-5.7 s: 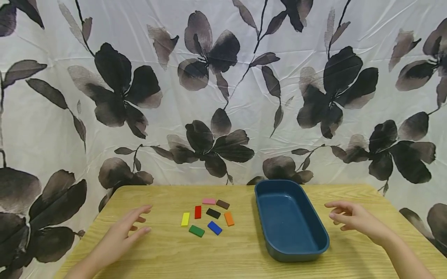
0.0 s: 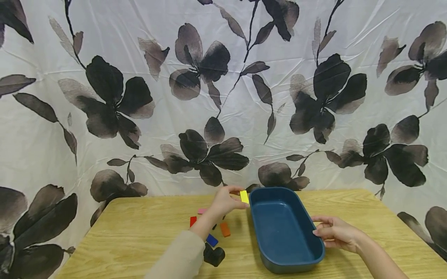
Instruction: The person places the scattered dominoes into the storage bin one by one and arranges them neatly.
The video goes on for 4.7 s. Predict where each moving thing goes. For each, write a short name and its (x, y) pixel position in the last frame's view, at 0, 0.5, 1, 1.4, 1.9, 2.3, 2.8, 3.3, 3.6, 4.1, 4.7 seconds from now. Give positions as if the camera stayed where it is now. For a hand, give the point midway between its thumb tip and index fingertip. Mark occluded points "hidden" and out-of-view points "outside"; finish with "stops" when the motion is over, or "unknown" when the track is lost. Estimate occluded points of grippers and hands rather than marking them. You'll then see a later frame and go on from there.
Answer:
yellow domino: (244, 197) (258, 192) (273, 196) (281, 200) (283, 207) (287, 214) (289, 222) stops
left hand: (240, 196) (254, 191) (268, 196) (277, 199) (278, 207) (281, 213) (287, 213) (278, 197) (262, 191) (223, 196) (195, 209)

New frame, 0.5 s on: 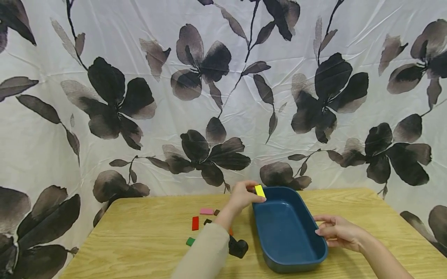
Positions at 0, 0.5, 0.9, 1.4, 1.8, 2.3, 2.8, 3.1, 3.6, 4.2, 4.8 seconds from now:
yellow domino: (260, 191) (275, 196) (283, 199) (285, 207) (289, 213) (291, 221) stops
left hand: (256, 191) (270, 196) (279, 199) (280, 207) (283, 213) (289, 212) (280, 197) (264, 191) (225, 196) (197, 210) (190, 219)

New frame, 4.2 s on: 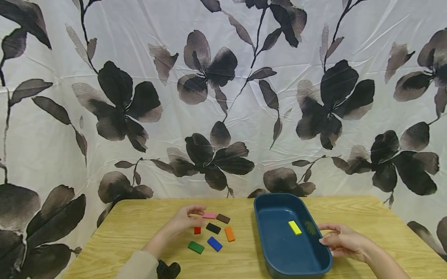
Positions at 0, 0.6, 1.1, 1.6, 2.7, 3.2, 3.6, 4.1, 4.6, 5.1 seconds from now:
red domino: (198, 229) (198, 229) (198, 227) (196, 222) (208, 210) (218, 208) (228, 206) (247, 200) (264, 200) (276, 200)
left hand: (200, 213) (193, 222) (193, 226) (192, 221) (204, 208) (213, 207) (223, 205) (242, 200) (259, 200) (270, 199)

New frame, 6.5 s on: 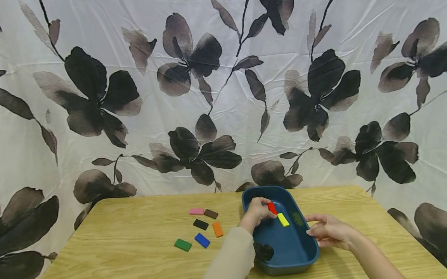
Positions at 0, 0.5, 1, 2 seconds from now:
red domino: (272, 208) (274, 219) stops
left hand: (266, 208) (268, 217) (269, 208) (233, 190)

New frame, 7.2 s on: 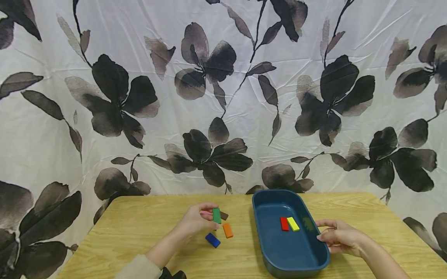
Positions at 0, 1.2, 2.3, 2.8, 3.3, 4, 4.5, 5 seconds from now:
green domino: (217, 215) (246, 211) (261, 200) (267, 198) (273, 198) (278, 202) (278, 207) (276, 209)
left hand: (213, 215) (241, 211) (256, 200) (262, 198) (268, 198) (273, 201) (273, 206) (271, 208)

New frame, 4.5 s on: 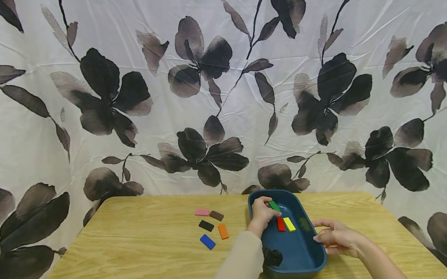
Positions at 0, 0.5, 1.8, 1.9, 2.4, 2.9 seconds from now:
green domino: (275, 207) (273, 209) (272, 217) stops
left hand: (269, 206) (267, 209) (266, 197) (263, 194) (226, 187) (202, 206)

